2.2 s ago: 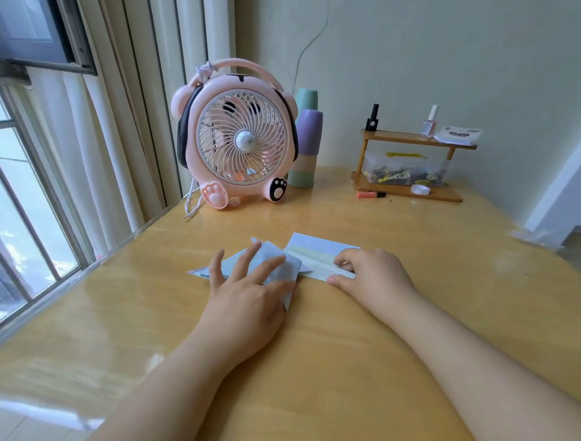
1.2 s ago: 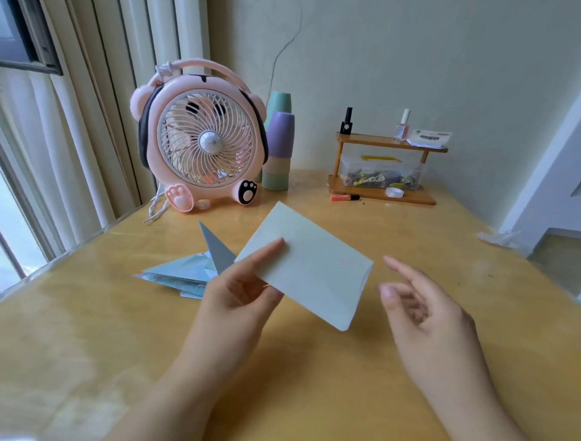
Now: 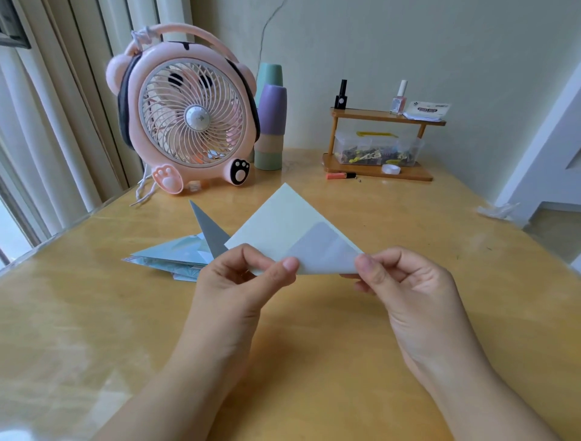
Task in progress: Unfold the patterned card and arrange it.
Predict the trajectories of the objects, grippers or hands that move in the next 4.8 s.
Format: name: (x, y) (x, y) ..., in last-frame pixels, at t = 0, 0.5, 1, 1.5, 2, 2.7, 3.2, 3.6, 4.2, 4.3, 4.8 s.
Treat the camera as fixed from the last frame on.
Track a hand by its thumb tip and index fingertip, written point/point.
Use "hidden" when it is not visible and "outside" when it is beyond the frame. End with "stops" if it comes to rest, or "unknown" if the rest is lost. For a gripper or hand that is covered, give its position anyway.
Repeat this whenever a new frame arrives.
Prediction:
pale green and blue patterned card: (292, 238) (308, 269) (300, 314) (309, 319) (305, 317) (306, 317) (303, 318) (304, 320) (303, 323) stops
left hand: (303, 265)/(278, 279) (279, 256)/(300, 256) (329, 300)/(314, 274) (326, 308)/(313, 283) (317, 292)/(318, 275) (324, 296)/(317, 273) (314, 290)/(315, 274) (326, 303)/(315, 272) (315, 296)/(316, 283) (315, 296)/(316, 281) (331, 305)/(315, 270)
right hand: (357, 259)/(351, 268) (371, 264)/(390, 237) (345, 279)/(357, 244) (343, 284)/(338, 288) (347, 278)/(346, 286) (361, 267)/(359, 281) (357, 256)/(346, 280) (344, 288)/(342, 299) (358, 270)/(360, 284) (355, 269)/(363, 288) (350, 280)/(365, 296)

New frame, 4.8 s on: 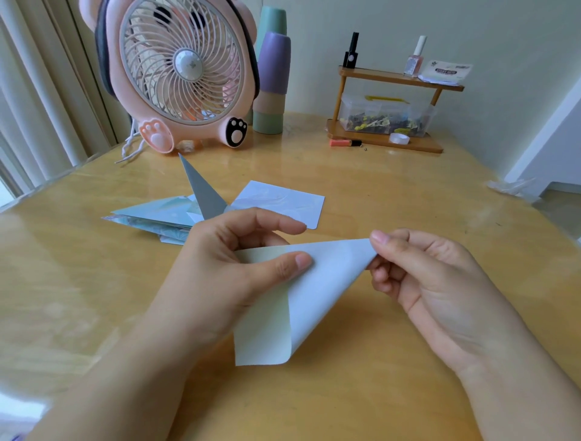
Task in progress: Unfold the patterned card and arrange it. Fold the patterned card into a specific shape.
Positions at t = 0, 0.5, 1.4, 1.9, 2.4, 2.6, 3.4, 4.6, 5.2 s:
pale green and blue patterned card: (296, 293) (297, 295) (289, 308) (259, 336) (271, 337) (281, 320) (274, 324) (286, 330) (276, 337)
left hand: (333, 273)/(317, 233) (331, 272)/(313, 251) (322, 276)/(311, 265) (296, 313)/(291, 301) (279, 278)/(278, 256) (286, 363)/(289, 361) (274, 364)/(297, 364) (279, 352)/(288, 370) (248, 376)/(251, 389)
right hand: (356, 246)/(371, 264) (356, 250)/(349, 257) (352, 258)/(350, 274) (327, 296)/(309, 298) (346, 316)/(290, 315) (345, 318)/(291, 316) (335, 381)/(298, 365) (347, 328)/(352, 345) (328, 336)/(331, 353)

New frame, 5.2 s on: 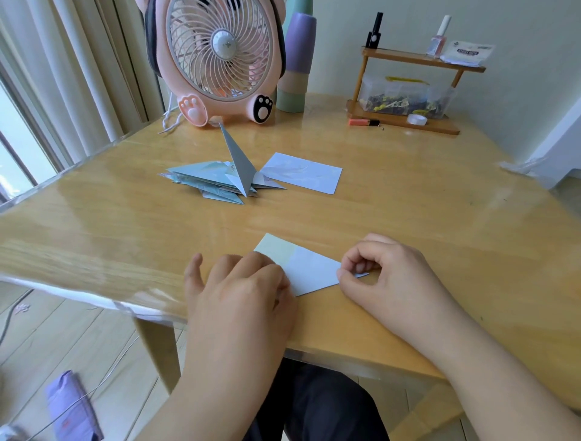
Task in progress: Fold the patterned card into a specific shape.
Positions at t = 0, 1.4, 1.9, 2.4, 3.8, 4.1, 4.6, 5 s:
pale green and blue patterned card: (300, 268) (295, 271) (292, 245) (299, 261) (298, 294) (294, 295) (285, 296) (292, 274)
left hand: (278, 294)/(280, 303) (264, 296)/(273, 280) (301, 276)/(280, 201) (304, 283)/(307, 236) (320, 264)/(303, 239) (299, 257)/(302, 241) (292, 259)/(286, 243) (299, 239)/(298, 232)
right hand: (341, 272)/(343, 282) (340, 258)/(356, 268) (339, 255)/(356, 213) (335, 236)/(322, 250) (359, 237)/(355, 261) (364, 237)/(355, 259) (378, 225)/(374, 245) (338, 263)/(339, 271)

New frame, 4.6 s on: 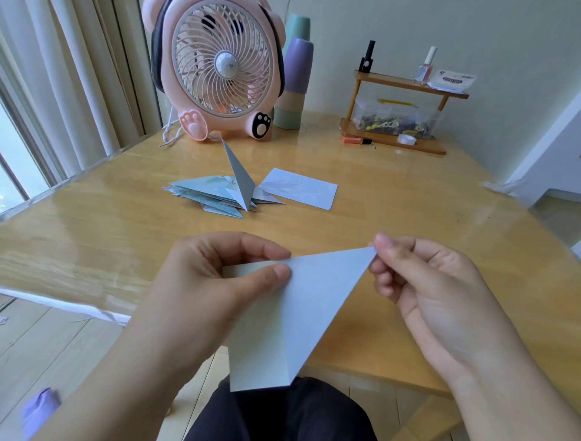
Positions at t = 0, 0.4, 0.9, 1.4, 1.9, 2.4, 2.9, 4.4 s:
pale green and blue patterned card: (290, 309) (292, 287) (296, 293) (293, 295) (291, 294) (292, 295) (293, 292) (283, 285)
left hand: (298, 274)/(292, 258) (299, 253)/(299, 247) (288, 252)/(307, 248) (302, 260)/(300, 263) (301, 257)/(300, 261) (301, 257)/(299, 262) (301, 257)/(301, 262) (273, 319)/(274, 324)
right hand: (378, 243)/(373, 262) (337, 277)/(338, 285) (330, 270)/(327, 277) (338, 274)/(338, 281) (308, 310)/(312, 320) (303, 310)/(305, 319) (358, 259)/(357, 266) (302, 294)/(303, 301)

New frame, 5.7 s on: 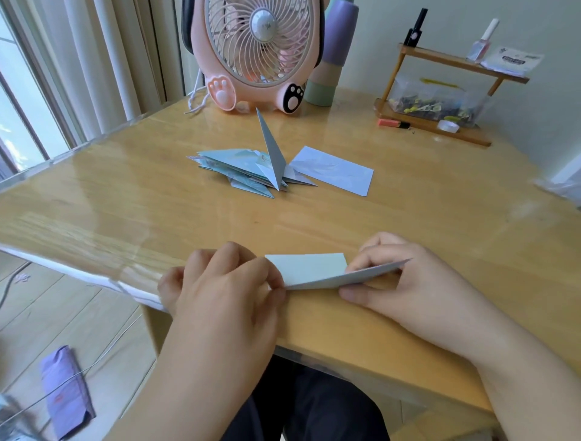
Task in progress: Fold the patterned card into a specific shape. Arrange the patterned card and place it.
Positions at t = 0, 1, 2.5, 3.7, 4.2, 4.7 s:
pale green and blue patterned card: (318, 273) (318, 266) (314, 268) (321, 265) (312, 295) (313, 287)
left hand: (273, 293)/(281, 294) (284, 272)/(264, 296) (283, 322)/(278, 286) (287, 334)/(285, 294) (273, 344)/(278, 299) (274, 341)/(278, 305)
right hand: (336, 291)/(343, 290) (331, 272)/(350, 289) (317, 269)/(342, 282) (333, 250)/(331, 170) unknown

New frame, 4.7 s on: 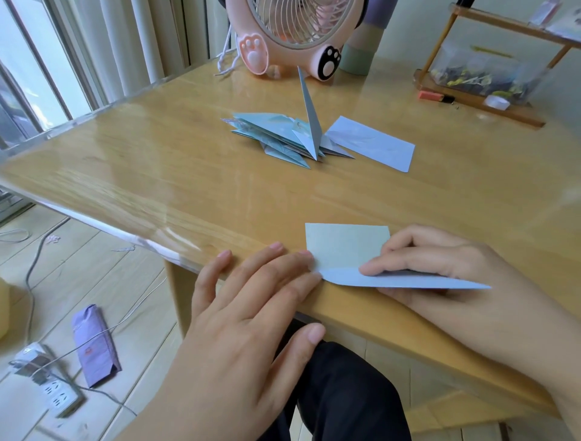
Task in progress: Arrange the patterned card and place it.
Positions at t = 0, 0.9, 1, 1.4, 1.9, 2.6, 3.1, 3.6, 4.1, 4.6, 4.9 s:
pale green and blue patterned card: (359, 262) (370, 240) (365, 241) (355, 246) (339, 248) (338, 252) (356, 251) (372, 253) (381, 252) (385, 238) (385, 251)
left hand: (319, 314)/(318, 278) (317, 250)/(304, 272) (316, 250)/(303, 272) (318, 244)/(307, 248) (288, 285)/(300, 274) (312, 320)/(301, 276) (321, 284)/(307, 288) (343, 300)/(317, 289) (368, 301)/(367, 285) (374, 326)/(358, 284) (374, 326)/(354, 285)
right hand: (375, 289)/(355, 277) (379, 261)/(397, 274) (379, 250)/(401, 273) (366, 247)/(361, 202) (323, 261)/(323, 255) (317, 267)/(323, 256) (366, 240)/(367, 206) (410, 250)/(403, 256) (398, 239)/(412, 261) (368, 276)/(377, 286) (406, 262)/(423, 277)

